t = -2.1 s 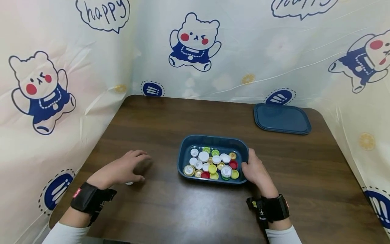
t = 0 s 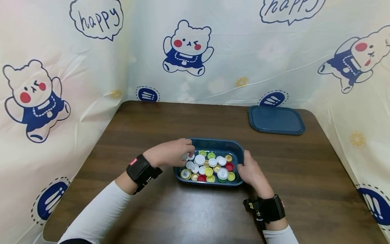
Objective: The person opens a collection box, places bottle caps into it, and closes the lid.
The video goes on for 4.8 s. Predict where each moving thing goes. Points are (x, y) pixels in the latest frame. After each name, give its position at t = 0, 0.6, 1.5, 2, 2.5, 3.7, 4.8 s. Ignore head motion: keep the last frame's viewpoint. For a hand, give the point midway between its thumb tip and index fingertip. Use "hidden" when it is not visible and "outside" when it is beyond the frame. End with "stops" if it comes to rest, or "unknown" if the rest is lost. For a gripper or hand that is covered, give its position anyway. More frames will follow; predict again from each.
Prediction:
blue plastic box lid: (277, 120) (277, 120) (277, 120) (277, 120) (277, 120) (274, 121) (267, 104)
left hand: (182, 162) (189, 159) (180, 142) (177, 146) (175, 147) (174, 149) (174, 150)
right hand: (235, 158) (236, 158) (235, 158) (235, 158) (235, 157) (249, 125) (276, 98)

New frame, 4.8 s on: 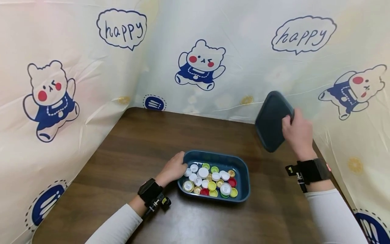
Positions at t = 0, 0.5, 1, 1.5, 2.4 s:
blue plastic box lid: (274, 121) (250, 123) (224, 141) (216, 170) (215, 173)
left hand: (181, 160) (190, 131) (185, 123) (180, 152) (179, 160)
right hand: (283, 117) (275, 124) (256, 138) (244, 163) (240, 167)

